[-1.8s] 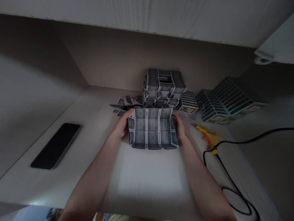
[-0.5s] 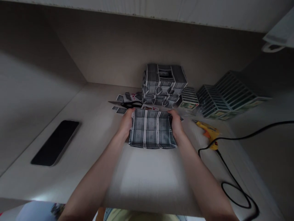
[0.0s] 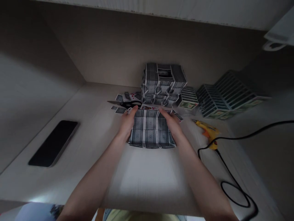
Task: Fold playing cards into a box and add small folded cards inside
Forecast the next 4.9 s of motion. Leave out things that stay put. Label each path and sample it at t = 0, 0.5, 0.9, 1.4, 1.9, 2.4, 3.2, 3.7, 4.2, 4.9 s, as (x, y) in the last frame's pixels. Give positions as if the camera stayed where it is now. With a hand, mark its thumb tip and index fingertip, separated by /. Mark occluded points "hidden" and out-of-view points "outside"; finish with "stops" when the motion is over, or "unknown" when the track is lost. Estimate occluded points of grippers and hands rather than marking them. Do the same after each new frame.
open box made of playing cards: (151, 129) (150, 129) (151, 129) (150, 127) (151, 129) (151, 129) (152, 125) (153, 122) (158, 124) (161, 131)
left hand: (137, 106)/(137, 111) (138, 109)/(138, 111) (139, 109)/(137, 110) (138, 115)/(137, 113) (136, 116)/(137, 111) (137, 117)/(137, 111) (139, 114)/(137, 107) (138, 118)/(137, 108) (147, 130)/(143, 116) (144, 129)/(144, 120)
right hand: (162, 108)/(161, 107) (160, 111)/(161, 112) (160, 112)/(163, 110) (161, 116)/(161, 112) (164, 117)/(162, 112) (164, 116)/(162, 111) (166, 113)/(166, 107) (190, 112)/(176, 98) (148, 138)/(146, 120) (146, 142)/(147, 124)

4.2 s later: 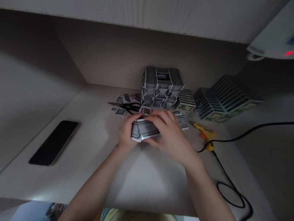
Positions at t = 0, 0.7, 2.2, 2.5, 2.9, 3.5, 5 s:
open box made of playing cards: (156, 125) (159, 132) stops
left hand: (145, 131)/(142, 117) (143, 130)/(143, 121) (141, 134)/(144, 126) (142, 135)/(146, 128) (141, 133)/(145, 126) stops
right hand: (146, 138)/(144, 121) (144, 142)/(146, 125) (144, 146)/(145, 130) (147, 143)/(146, 133) (148, 145)/(145, 134) (147, 145)/(144, 134) (146, 142)/(145, 131)

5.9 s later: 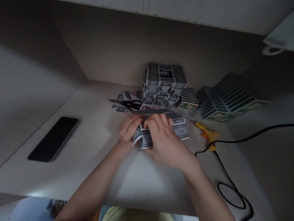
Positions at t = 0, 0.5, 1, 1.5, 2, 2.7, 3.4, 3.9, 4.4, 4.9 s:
open box made of playing cards: (160, 129) (162, 122) (161, 135) (153, 141) (155, 144) (153, 149) (155, 152) (155, 154) (156, 156) (157, 154)
left hand: (141, 130)/(145, 122) (146, 129)/(144, 117) (150, 113)/(157, 108) (148, 103)/(146, 100) (146, 105)/(144, 104) (144, 111)/(146, 109) (147, 120)/(149, 119) (148, 122)/(150, 122) (149, 123)/(151, 122) (148, 124)/(149, 124)
right hand: (150, 142)/(145, 132) (158, 128)/(146, 118) (171, 115)/(170, 105) (164, 112)/(164, 109) (162, 114)/(163, 112) (159, 117)/(158, 115) (156, 125)/(153, 121) (156, 126)/(151, 123) (155, 123)/(152, 125) (161, 121)/(161, 125)

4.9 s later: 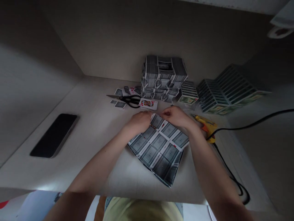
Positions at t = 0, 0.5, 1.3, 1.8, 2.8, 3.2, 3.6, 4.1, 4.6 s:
open box made of playing cards: (158, 148) (155, 151) (157, 154) (156, 154) (154, 153) (154, 153) (152, 154) (155, 137) (156, 136)
left hand: (148, 119)/(149, 119) (149, 118)/(150, 118) (150, 119)/(148, 123) (146, 122)/(145, 122) (144, 123)/(143, 124) (146, 125)/(144, 125) (145, 122)/(145, 122) (142, 115)/(144, 114) (147, 115)/(152, 110)
right hand: (160, 116)/(160, 120) (161, 119)/(157, 116) (156, 119)/(155, 122) (155, 121)/(153, 123) (153, 126)/(153, 125) (152, 127)/(153, 125) (153, 126)/(154, 127) (162, 117)/(158, 114) (159, 116)/(154, 113)

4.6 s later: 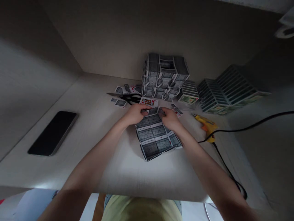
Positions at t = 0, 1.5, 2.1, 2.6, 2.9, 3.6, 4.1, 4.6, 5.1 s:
open box made of playing cards: (156, 134) (145, 138) (144, 138) (148, 131) (148, 131) (152, 131) (154, 131) (157, 132) (157, 136)
left hand: (148, 114)/(153, 109) (139, 119)/(142, 117) (150, 112)/(152, 118) (141, 103)/(146, 102) (145, 107)/(147, 101) (147, 116)/(147, 114) (149, 116)/(147, 114) (138, 101)/(146, 107) (137, 98)/(138, 99)
right hand: (160, 114)/(155, 112) (162, 113)/(156, 110) (161, 129)/(160, 125) (176, 112)/(168, 114) (166, 110)/(161, 114) (166, 111)/(161, 113) (159, 115)/(158, 115) (172, 109)/(164, 107) (171, 106)/(163, 110)

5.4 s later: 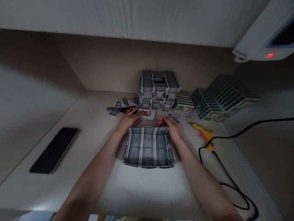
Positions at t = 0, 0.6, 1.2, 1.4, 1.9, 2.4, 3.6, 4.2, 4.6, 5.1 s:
open box made of playing cards: (148, 147) (148, 147) (148, 147) (154, 154) (141, 161) (145, 159) (140, 160) (139, 163) (139, 166) (139, 168)
red face playing card: (147, 114) (147, 115) (159, 116) (162, 113) (162, 116) (159, 115) (160, 119) (161, 126) (162, 129) (161, 133)
left hand: (140, 121)/(144, 115) (140, 118)/(142, 117) (143, 116)/(144, 118) (153, 134)/(156, 130) (135, 137)/(140, 124) (147, 128)/(144, 128) (147, 131)/(150, 124) (148, 134)/(151, 132) (149, 138)/(151, 134) (151, 140)/(152, 140)
right hand: (164, 117)/(161, 119) (165, 117)/(158, 116) (164, 117)/(165, 114) (166, 116)/(167, 113) (167, 117)/(168, 116) (165, 116)/(165, 116) (168, 119)/(164, 117) (167, 124)/(160, 123) (170, 128)/(160, 126) (166, 129)/(157, 133)

